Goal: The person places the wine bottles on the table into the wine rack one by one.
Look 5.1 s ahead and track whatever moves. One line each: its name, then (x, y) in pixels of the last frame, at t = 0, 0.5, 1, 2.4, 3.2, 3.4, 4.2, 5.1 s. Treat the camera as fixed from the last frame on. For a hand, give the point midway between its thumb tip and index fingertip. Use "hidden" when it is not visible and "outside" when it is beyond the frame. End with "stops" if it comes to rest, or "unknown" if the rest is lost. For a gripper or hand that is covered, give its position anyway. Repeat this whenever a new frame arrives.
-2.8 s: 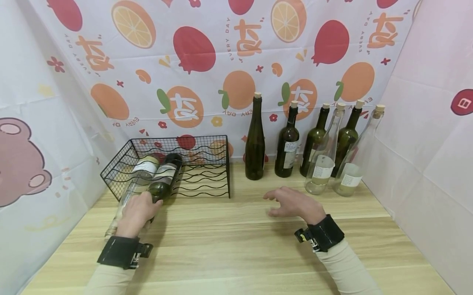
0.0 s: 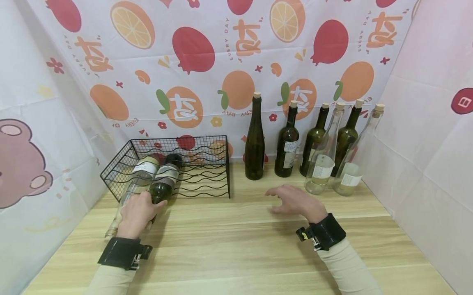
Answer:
clear glass bottle with white label: (325, 154) (325, 154) (325, 154) (321, 151) (301, 153) (295, 154) (266, 181) (254, 200)
left hand: (144, 207) (141, 197) (163, 193) (183, 194) (189, 195) (190, 195) (196, 188) (211, 203)
right hand: (256, 204) (282, 184) (311, 179) (308, 167) (295, 169) (291, 169) (277, 187) (266, 205)

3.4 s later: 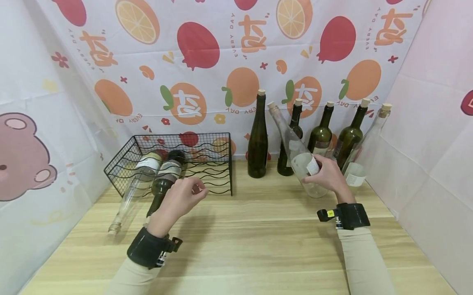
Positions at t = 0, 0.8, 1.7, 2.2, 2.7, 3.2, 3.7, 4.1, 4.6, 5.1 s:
clear glass bottle with white label: (299, 153) (269, 179) (256, 198) (252, 204) (247, 208) (245, 210) (242, 210) (235, 210) (222, 209) (200, 206)
left hand: (192, 192) (199, 186) (214, 201) (218, 207) (223, 213) (222, 217) (218, 217) (210, 217) (194, 217) (173, 213)
right hand: (294, 168) (280, 186) (269, 204) (263, 208) (260, 213) (258, 215) (252, 212) (256, 208) (259, 205) (266, 199)

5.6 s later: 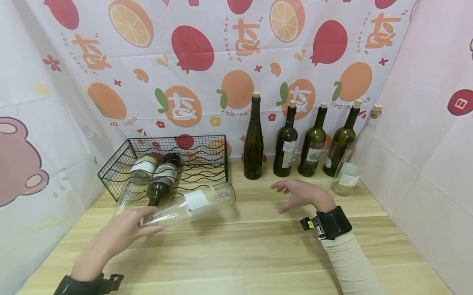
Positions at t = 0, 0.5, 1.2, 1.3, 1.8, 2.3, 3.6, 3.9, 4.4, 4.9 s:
clear glass bottle with white label: (178, 209) (169, 206) (175, 201) (176, 200) (177, 196) (179, 195) (180, 187) stops
left hand: (149, 222) (140, 220) (149, 209) (151, 208) (152, 212) (156, 209) (160, 203) (160, 202) (161, 201) (161, 196)

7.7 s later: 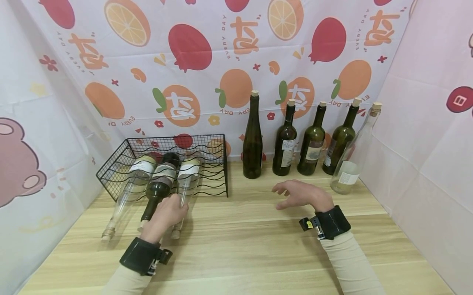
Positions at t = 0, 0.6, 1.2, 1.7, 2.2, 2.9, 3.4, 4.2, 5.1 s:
left hand: (169, 209) (168, 209) (168, 205) (168, 204) (169, 202) (170, 205) (170, 204) (170, 202) (194, 194)

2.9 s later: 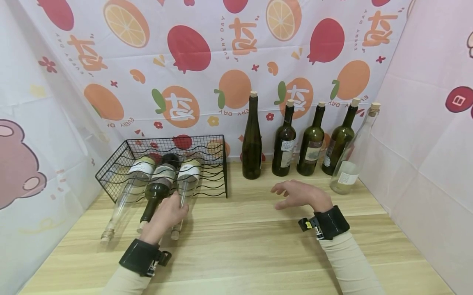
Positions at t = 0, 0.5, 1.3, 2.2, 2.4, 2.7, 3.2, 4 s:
clear glass bottle with white label: (355, 154) (355, 154) (355, 154) (355, 154) (355, 154) (355, 154) (350, 150) (330, 152)
left hand: (170, 206) (170, 205) (170, 203) (193, 195) (200, 195) stops
right hand: (261, 201) (261, 201) (271, 193) (336, 160) (343, 165) (342, 164) (338, 158) (318, 157)

